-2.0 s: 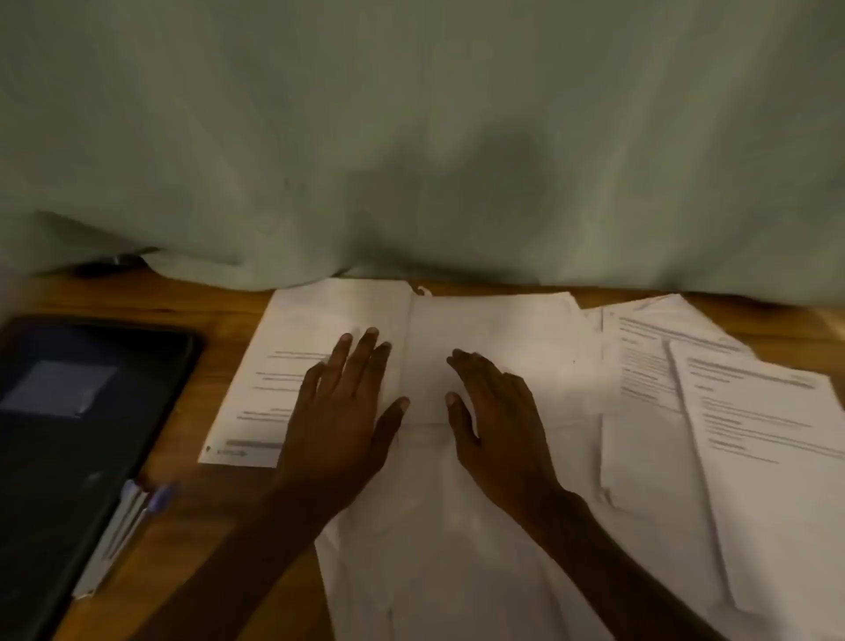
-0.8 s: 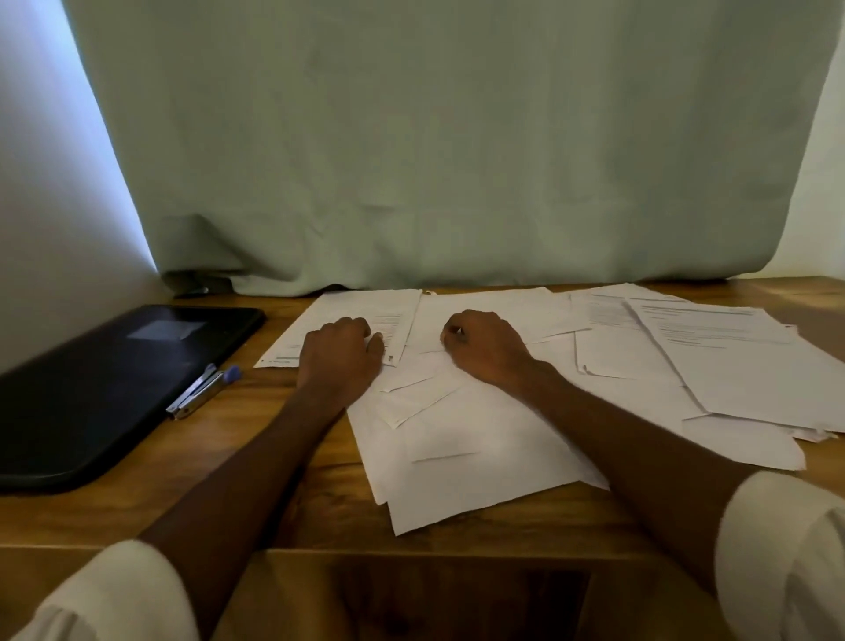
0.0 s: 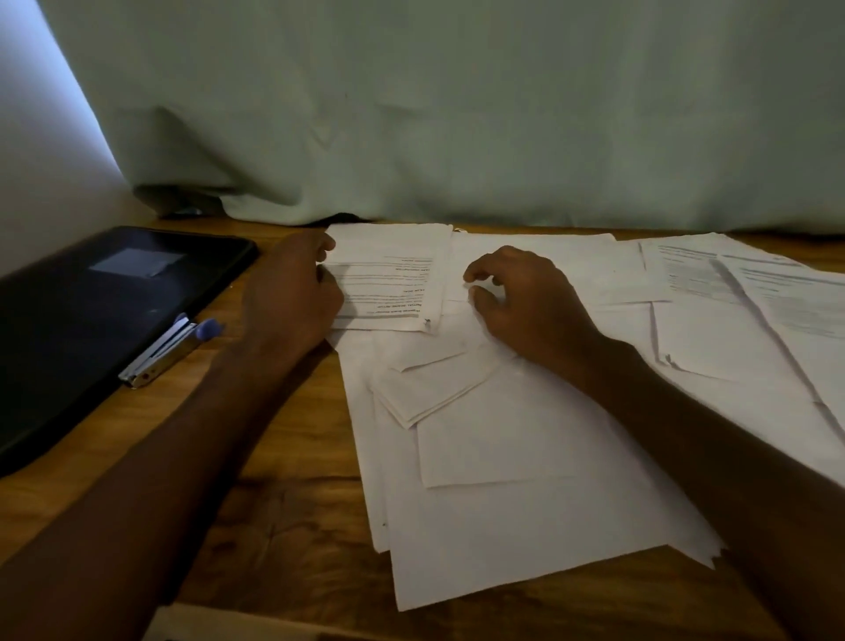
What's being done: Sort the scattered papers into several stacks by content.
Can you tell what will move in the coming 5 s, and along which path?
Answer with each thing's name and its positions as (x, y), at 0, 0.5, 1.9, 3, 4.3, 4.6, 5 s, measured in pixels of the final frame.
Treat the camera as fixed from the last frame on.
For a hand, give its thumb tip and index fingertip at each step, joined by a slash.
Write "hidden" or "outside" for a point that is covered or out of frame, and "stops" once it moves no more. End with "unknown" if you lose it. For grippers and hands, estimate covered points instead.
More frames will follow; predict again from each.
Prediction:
printed sheet with grey header and marked corner: (376, 278) (404, 290) (456, 296) (438, 282) (586, 311) (565, 328) (655, 388)
left hand: (322, 270)/(324, 239) (317, 263)/(326, 253) (432, 260)/(403, 293) (389, 188)/(388, 188) (449, 292)/(414, 272) (445, 297)/(405, 286) (460, 300)/(437, 264)
right hand: (474, 288)/(470, 273) (452, 297)/(470, 305) (542, 291)/(547, 261) (531, 236)/(530, 225) (671, 259)/(707, 229) (526, 284)/(525, 265) (527, 283)/(510, 284)

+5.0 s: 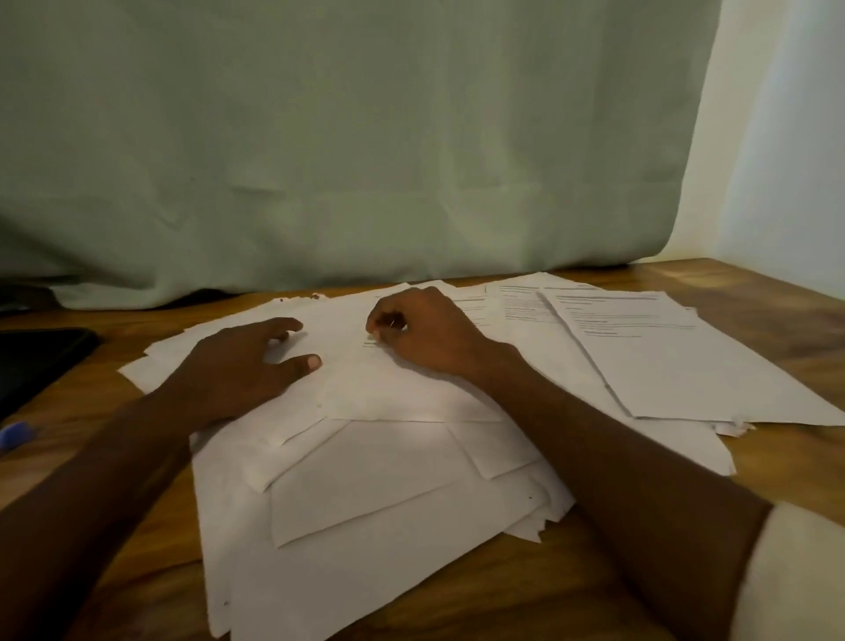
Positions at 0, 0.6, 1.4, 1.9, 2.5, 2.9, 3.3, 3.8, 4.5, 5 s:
printed sheet with grey header and short text: (673, 354) (676, 364) (470, 317) (436, 304) (407, 350) (408, 357) (399, 358) (401, 372) (309, 361) (201, 411)
printed sheet with grey header and list: (548, 344) hidden hidden hidden (574, 335) (569, 249) (604, 203) (643, 222) (578, 333) (670, 365)
left hand: (320, 354)/(301, 324) (515, 298)/(494, 306) (405, 284)/(415, 275) (358, 278)/(366, 263) (355, 325)/(315, 280) (379, 279)/(348, 262) (408, 278)/(391, 259) (366, 220)/(397, 261) (449, 357)/(396, 339) (406, 337)/(360, 349)
right hand: (382, 330)/(368, 332) (559, 304)/(575, 305) (532, 287)/(561, 260) (548, 284)/(539, 278) (571, 325)/(619, 305) (596, 232)/(601, 220) (658, 209)/(664, 201) (618, 232)/(620, 229) (527, 290)/(526, 284) (475, 337)/(510, 345)

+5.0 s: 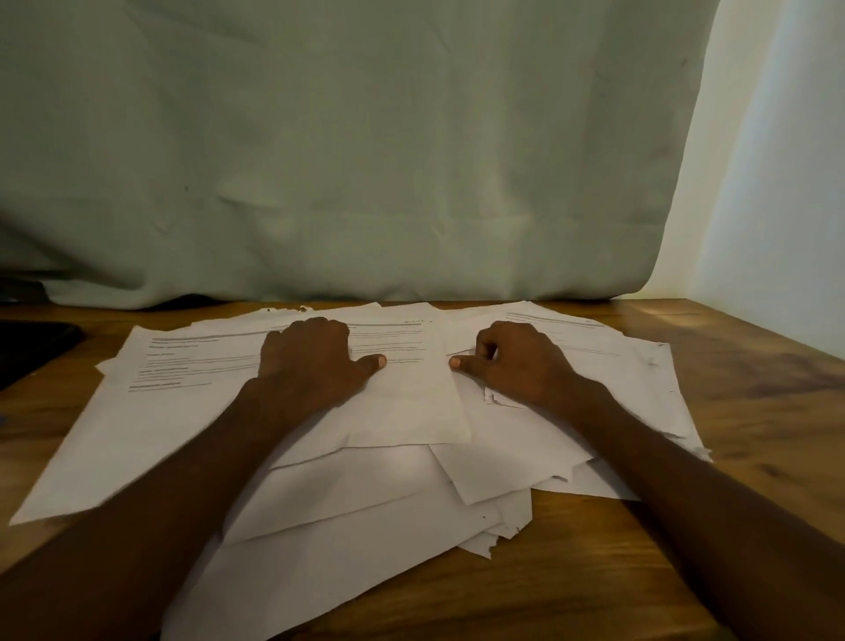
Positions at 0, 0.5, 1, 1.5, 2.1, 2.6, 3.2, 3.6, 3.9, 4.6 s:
printed sheet with grey header and marked corner: (403, 383) (403, 383) (405, 388) (426, 359) (447, 298) (515, 261) (668, 351) stops
printed sheet with grey header and short text: (172, 410) (131, 446) (245, 416) (278, 367) (343, 343) (419, 299) (553, 336) (569, 336) stops
printed sheet with grey header and long lines: hidden hidden hidden hidden hidden hidden (375, 328) (383, 336) (353, 259) (311, 251)
left hand: (384, 353)/(338, 361) (379, 355)/(325, 355) (269, 332)/(205, 366) (237, 286)/(229, 274) (258, 257)/(257, 262) (298, 271)/(295, 281) (396, 379)/(382, 359) (370, 369)/(344, 353) (292, 245)/(297, 259) (240, 231)/(231, 224)
right hand: (451, 357)/(485, 368) (454, 343)/(468, 357) (448, 347)/(470, 326) (475, 321)/(470, 297) (492, 288)/(489, 274) (485, 299)/(497, 280) (573, 330)/(628, 281) (446, 342)/(443, 338) (421, 258)/(438, 247) (399, 285)/(390, 282)

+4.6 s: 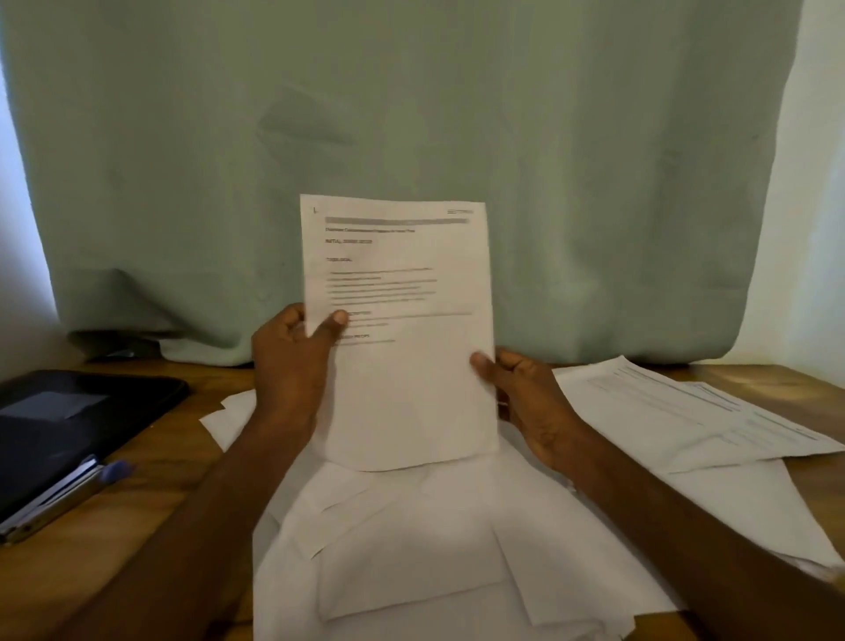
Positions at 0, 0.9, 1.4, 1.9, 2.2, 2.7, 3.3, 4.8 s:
printed sheet with grey header and long lines: (403, 330) (436, 406) (612, 401) (685, 441) stops
printed sheet with grey header and dense paragraph: hidden (514, 387) (514, 387) (420, 311) (466, 321) (492, 317) (432, 358) (607, 419)
printed sheet with grey header and creased corner: hidden hidden hidden hidden hidden hidden (294, 408) (376, 415)
left hand: (338, 310)/(330, 303) (355, 351)/(368, 357) (435, 435)/(413, 428) (333, 332)/(342, 332) (361, 340)/(367, 342) (409, 396)/(425, 373) (384, 354)/(393, 344) (376, 431)/(361, 379)
right hand: (475, 357)/(464, 353) (481, 396)/(481, 384) (642, 410)/(681, 383) (489, 347)/(491, 341) (493, 353)/(492, 333) (494, 361)/(498, 345) (498, 351)/(568, 303) (466, 408)/(456, 400)

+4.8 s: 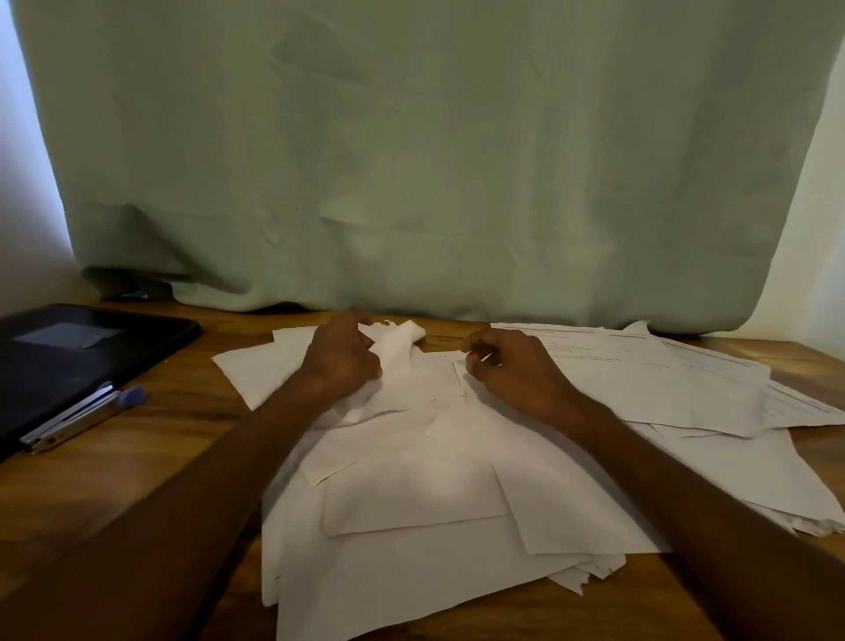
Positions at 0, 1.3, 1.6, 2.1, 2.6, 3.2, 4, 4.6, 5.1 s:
printed sheet with grey header and creased corner: (383, 359) (439, 329) (413, 369) (313, 358) (266, 348) (298, 354) (278, 303) (281, 337) (283, 332)
printed sheet with two black bands: hidden hidden hidden (433, 376) (402, 349) (413, 302) (384, 324) (378, 301) (380, 296)
left hand: (382, 376)/(369, 326) (342, 248)/(391, 278) (371, 315)/(367, 305) (275, 325)/(271, 315) (209, 316)/(199, 310) (249, 318)/(240, 313) (326, 322)/(308, 309) (303, 310)/(286, 288) (296, 299)/(289, 281)
right hand: (473, 359)/(463, 351) (500, 306)/(501, 287) (493, 303)/(479, 331) (497, 373)/(497, 377) (389, 362)/(423, 351) (470, 303)/(469, 291) (348, 391)/(325, 360) (398, 325)/(410, 291) (470, 320)/(470, 324)

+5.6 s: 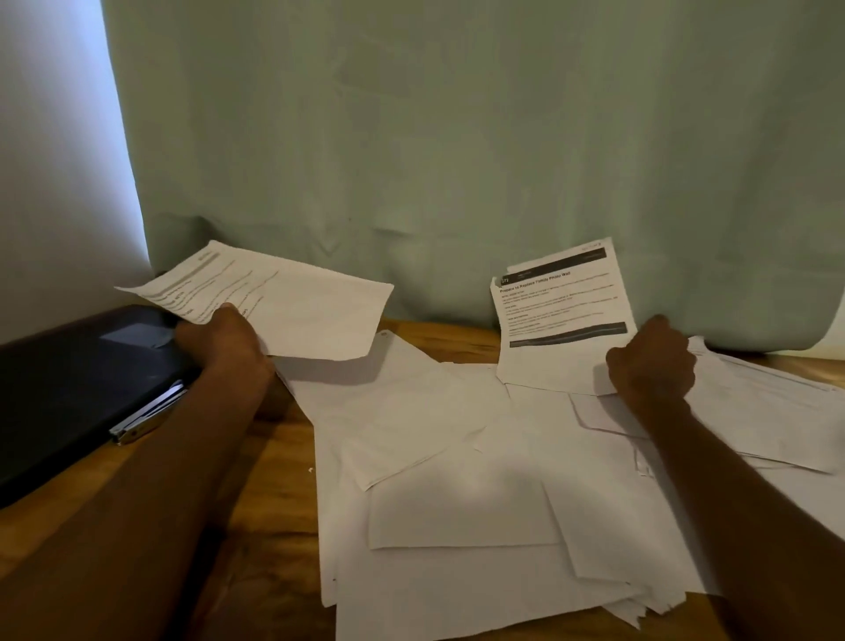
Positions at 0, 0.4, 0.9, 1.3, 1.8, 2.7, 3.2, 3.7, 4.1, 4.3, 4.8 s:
printed sheet with grey header and creased corner: (277, 301) (257, 297) (285, 296) (336, 310) (296, 250) (314, 312) (283, 319) (266, 289) (283, 274) (267, 260) hidden
printed sheet with two black bands: (376, 383) (376, 383) (410, 373) (441, 243) (414, 311) (493, 321) (530, 341) (538, 349) stops
folded sheet with two black bands: (416, 436) (416, 436) (416, 436) (416, 436) (416, 436) (416, 436) (416, 436) (367, 408) (401, 383) (450, 291) hidden
left hand: (230, 306)/(209, 298) (205, 308)/(189, 305) (236, 307)/(225, 302) (286, 289)/(281, 276) (341, 300)/(329, 282) (251, 302)/(248, 299) (224, 308)/(208, 299) (196, 294)/(190, 283) (215, 296)/(199, 287) (241, 298)/(242, 291) unknown
right hand: (618, 359)/(649, 345) (396, 401)/(430, 376) (454, 377)/(477, 361) (440, 335)/(411, 287) (350, 404)/(350, 348) (547, 335)/(553, 332) (486, 336)/(486, 318) (348, 438)/(369, 388) (397, 371)/(404, 361) (488, 291)/(472, 290) unknown

